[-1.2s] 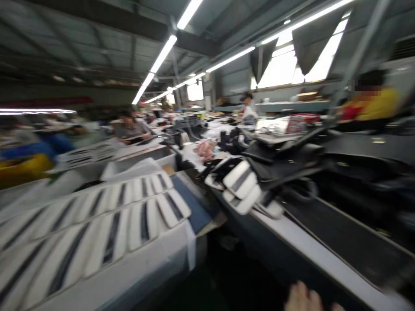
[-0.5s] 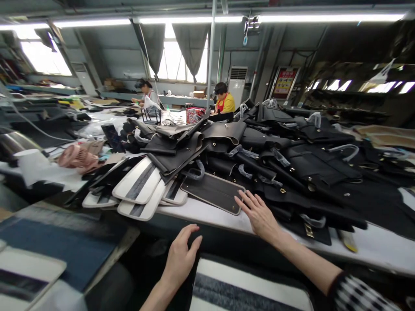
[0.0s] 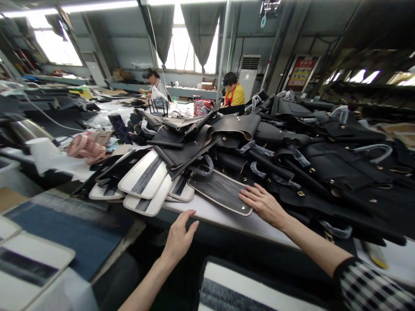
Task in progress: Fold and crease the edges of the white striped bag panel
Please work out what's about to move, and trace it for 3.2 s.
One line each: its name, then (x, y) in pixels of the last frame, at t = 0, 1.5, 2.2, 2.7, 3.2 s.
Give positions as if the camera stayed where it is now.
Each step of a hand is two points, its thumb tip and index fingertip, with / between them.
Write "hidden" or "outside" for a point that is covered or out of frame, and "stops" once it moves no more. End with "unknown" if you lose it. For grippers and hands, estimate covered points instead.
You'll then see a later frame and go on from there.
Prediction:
black studded bag base panel: (220, 192) outside outside (281, 309) outside
left hand: (196, 220)/(197, 212) (216, 270)/(208, 258) (214, 269)/(210, 260) unknown
right hand: (251, 201)/(239, 196) outside/(328, 302) outside/(327, 307) outside/(325, 299) outside/(324, 304)

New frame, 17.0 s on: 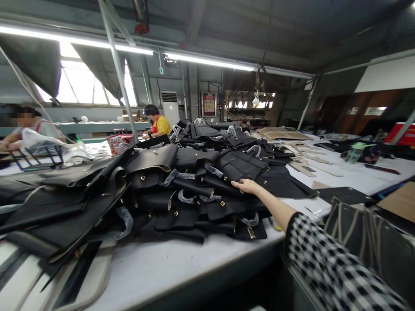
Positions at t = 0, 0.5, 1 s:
black leather bag body with wrapped handles: (241, 167) (251, 150) (282, 263)
right hand: (234, 183)/(240, 185) (257, 159)/(265, 168) outside

